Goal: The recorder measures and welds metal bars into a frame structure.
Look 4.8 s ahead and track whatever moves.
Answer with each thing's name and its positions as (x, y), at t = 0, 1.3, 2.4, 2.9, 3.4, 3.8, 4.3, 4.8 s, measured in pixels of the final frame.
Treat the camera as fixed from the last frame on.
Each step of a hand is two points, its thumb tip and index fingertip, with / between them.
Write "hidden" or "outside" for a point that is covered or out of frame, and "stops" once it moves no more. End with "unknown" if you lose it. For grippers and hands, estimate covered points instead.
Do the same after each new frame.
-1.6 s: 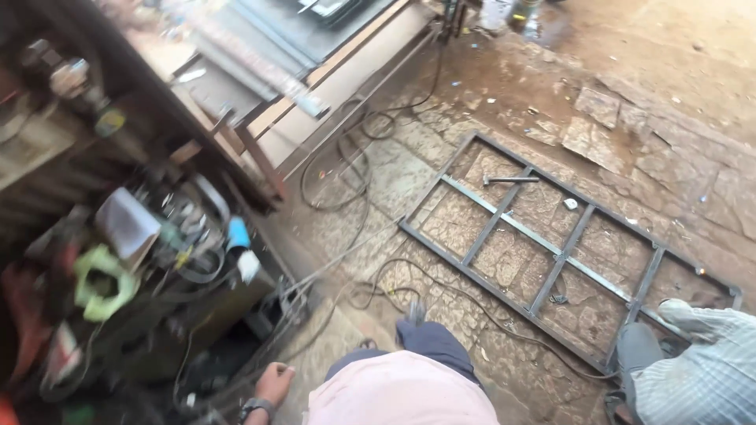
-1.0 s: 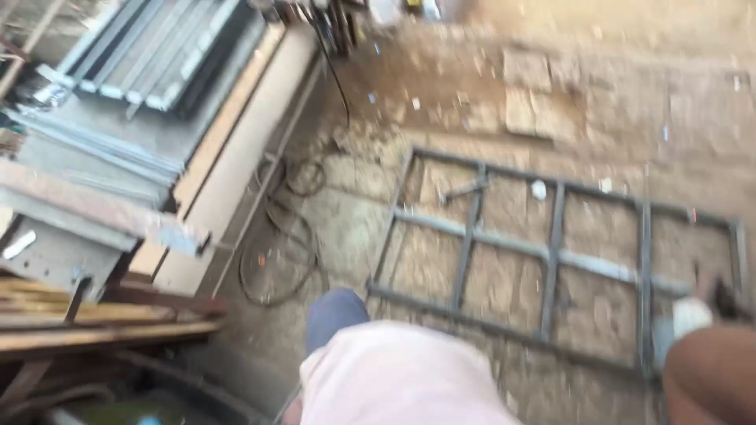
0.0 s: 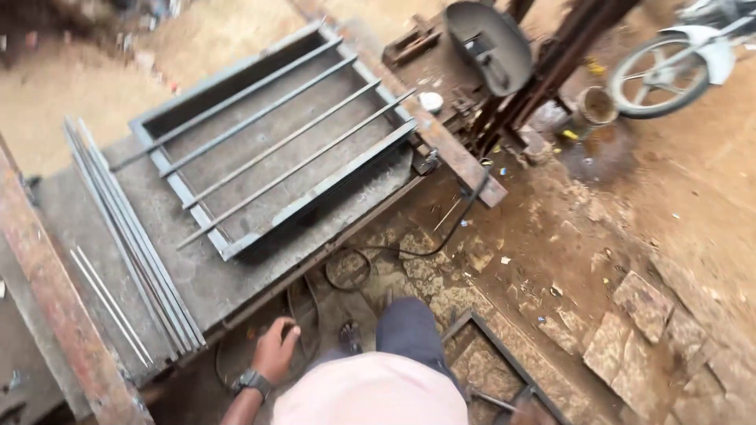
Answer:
white tape measure: (431, 102) (443, 118) (483, 217) (473, 207) (471, 203) (472, 205) (477, 200) (459, 185)
short gray metal bar: (282, 144) (282, 144) (282, 144) (282, 144) (282, 144) (282, 144) (282, 144) (291, 158)
left hand: (297, 333)/(292, 327) (396, 158)/(392, 161) (327, 166)/(322, 166) (329, 157)/(325, 163) (330, 161)/(327, 168) (330, 161)/(327, 166) (328, 155)/(320, 149) (318, 150)/(314, 148)
right hand: (541, 398)/(542, 397) (444, 131)/(450, 122) (470, 234)/(479, 236) (463, 224)/(472, 226) (460, 219)/(470, 222) (460, 221)/(470, 223) (463, 215)/(472, 218) (449, 201)/(458, 204)

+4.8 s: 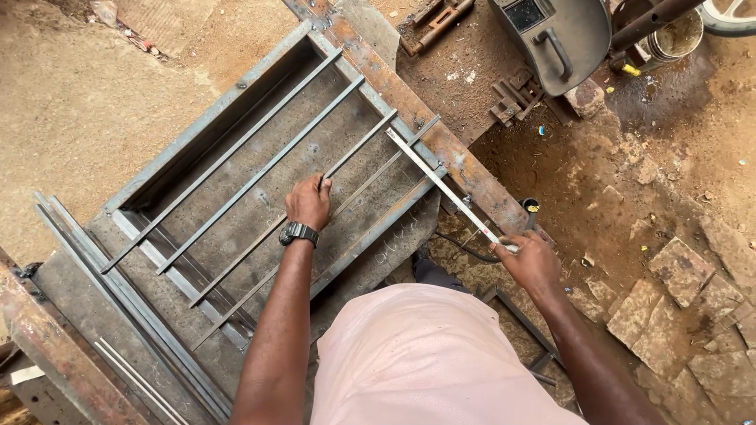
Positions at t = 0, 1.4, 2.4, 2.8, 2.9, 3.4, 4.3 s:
white tape measure: (509, 248) (522, 277) (519, 274) (525, 276) (527, 268) (510, 238) (505, 235)
left hand: (325, 182)/(319, 175) (352, 201)/(332, 175) (353, 203)/(348, 199) (347, 199)/(343, 193) (349, 192)/(335, 179) (336, 169)/(332, 161) (332, 168)/(329, 162)
right hand: (493, 249)/(503, 245) (508, 275)/(516, 270) (502, 274)/(513, 268) (505, 273)/(516, 269) (507, 264)/(518, 259) (495, 241)/(506, 238) (490, 239)/(500, 235)

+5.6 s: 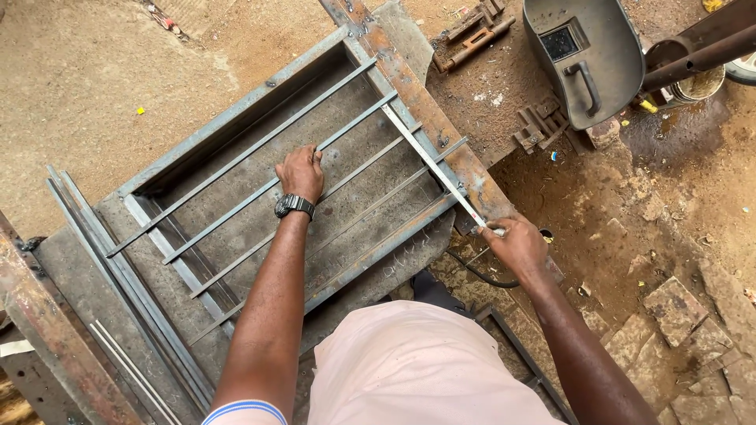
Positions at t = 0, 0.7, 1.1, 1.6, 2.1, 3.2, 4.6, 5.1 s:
white tape measure: (496, 231) (495, 233) (500, 232) (478, 199) (477, 192) (454, 158) (337, 374) (295, 395)
long gray metal bar: (328, 242) (328, 242) (328, 242) (328, 242) (328, 242) (328, 242) (328, 242) (296, 239)
long bluish metal bar: (242, 157) (242, 157) (242, 157) (242, 152) (247, 151) (248, 154) (233, 131) (233, 131)
left hand: (318, 152)/(314, 148) (318, 151)/(316, 147) (316, 147)/(311, 141) (287, 128)/(283, 118) (288, 129)/(288, 121) (290, 131)/(292, 122) (205, 335)/(182, 324) (200, 329)/(195, 323)
right hand: (484, 234)/(492, 229) (481, 233)/(492, 231) (484, 233)/(493, 230) (465, 203)/(476, 202) (462, 196)/(473, 193) (438, 161)/(450, 157) (320, 377)/(319, 360) (279, 397)/(285, 383)

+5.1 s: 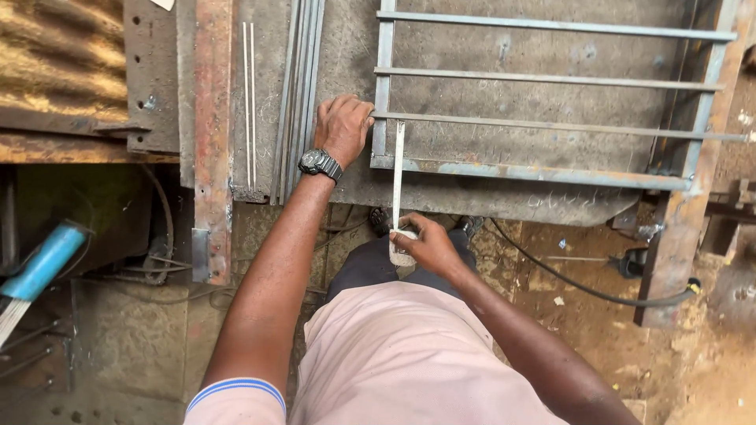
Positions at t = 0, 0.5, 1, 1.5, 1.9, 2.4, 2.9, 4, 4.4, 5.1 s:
white tape measure: (403, 247) (400, 242) (401, 238) (401, 238) (410, 276) (414, 234) (414, 201) (417, 207) (414, 207) (410, 206)
long gray metal bar: (543, 125) (546, 120) (548, 115) (555, 115) (566, 117) (579, 96) stops
short gray metal bar: (548, 79) (548, 79) (548, 79) (548, 79) (548, 79) (585, 55) (586, 47) (594, 43) (586, 39) (596, 34)
short bluish metal bar: (555, 25) (555, 25) (555, 25) (555, 25) (555, 25) (555, 25) (555, 25) (555, 25) (555, 25) outside
left hand: (370, 119)/(371, 109) (375, 115)/(373, 107) (375, 109)/(372, 105) (376, 110)/(375, 105) (381, 104)/(380, 92) (396, 54)/(401, 34) (396, 44)/(399, 35) (395, 42)/(394, 17) (408, 31)/(416, 26) outside
right hand: (392, 237)/(397, 229) (391, 231)/(396, 224) (391, 228)/(399, 219) (393, 230)/(400, 221) (403, 272)/(410, 259) (406, 227)/(414, 213) (407, 189)/(415, 181) (408, 194)/(420, 182) (403, 197)/(414, 182) (401, 193)/(412, 183)

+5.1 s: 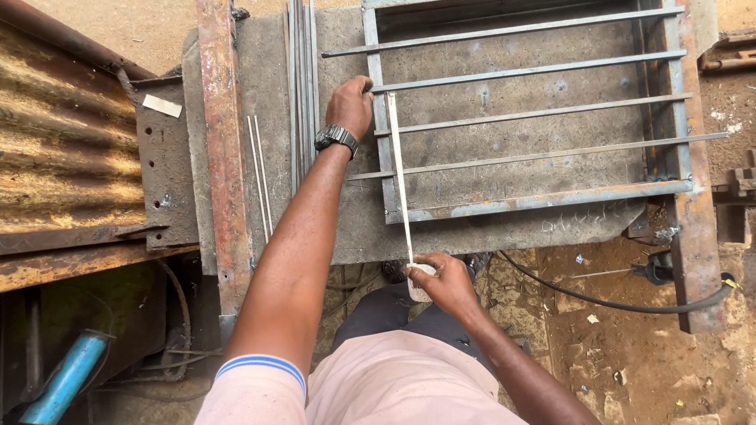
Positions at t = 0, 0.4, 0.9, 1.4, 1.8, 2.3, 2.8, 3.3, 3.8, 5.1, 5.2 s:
white tape measure: (421, 281) (416, 278) (418, 277) (425, 259) (417, 229) (418, 227) (418, 229) (417, 178) (417, 175) (407, 182) (414, 192)
long bluish metal bar: (503, 31) (503, 31) (503, 31) (515, 25) (512, 16) (515, 13) (515, 12) (513, 10) (516, 9) (505, 16) (498, 23)
left hand: (372, 98)/(372, 88) (371, 93)/(372, 86) (372, 91)/(372, 85) (361, 70)/(357, 50) (372, 40)/(370, 30) (373, 37)/(370, 30) (372, 34)/(370, 26) (372, 33)/(371, 25) (371, 33)/(370, 24) (371, 36)/(368, 26) (369, 38)/(366, 26)
right hand: (410, 271)/(417, 260) (406, 267)/(413, 257) (408, 267)/(415, 258) (415, 246)/(423, 234) (409, 211)/(414, 204) (409, 210)/(414, 203) (409, 213)/(416, 203) (405, 160)/(410, 155) (404, 156)/(409, 154) (404, 165)/(412, 156) (414, 180)/(422, 162)

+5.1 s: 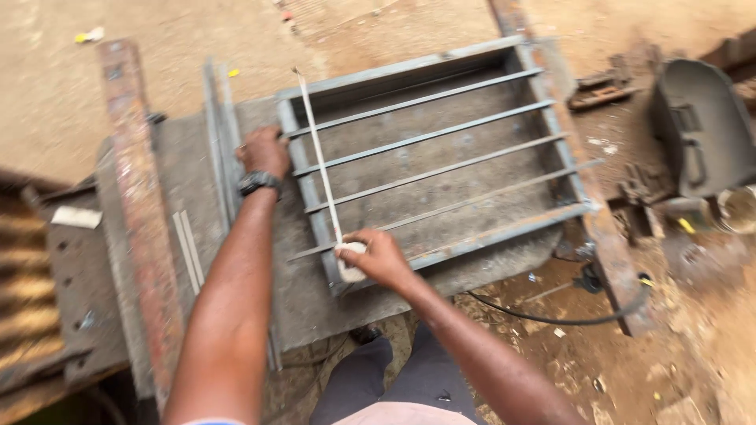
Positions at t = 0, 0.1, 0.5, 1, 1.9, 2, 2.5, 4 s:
white tape measure: (351, 262) (360, 271) (454, 322) (648, 259) (581, 189) stops
long bluish metal bar: (399, 105) (395, 111) (390, 113) (374, 113) (372, 127) stops
welding electrode holder with cable: (589, 279) (589, 279) (589, 279) (589, 279) (606, 293) (608, 294) (616, 302) (692, 210)
left hand: (288, 141)/(283, 134) (286, 144)/(281, 134) (282, 147)/(280, 138) (297, 152)/(285, 127) (447, 185)/(407, 157) stops
right hand: (343, 253)/(350, 241) (356, 266)/(359, 246) (445, 315)/(451, 291) (658, 256)/(664, 242) (666, 263)/(686, 268) (657, 278)/(670, 297) (596, 281)/(590, 291) (644, 231)/(648, 221)

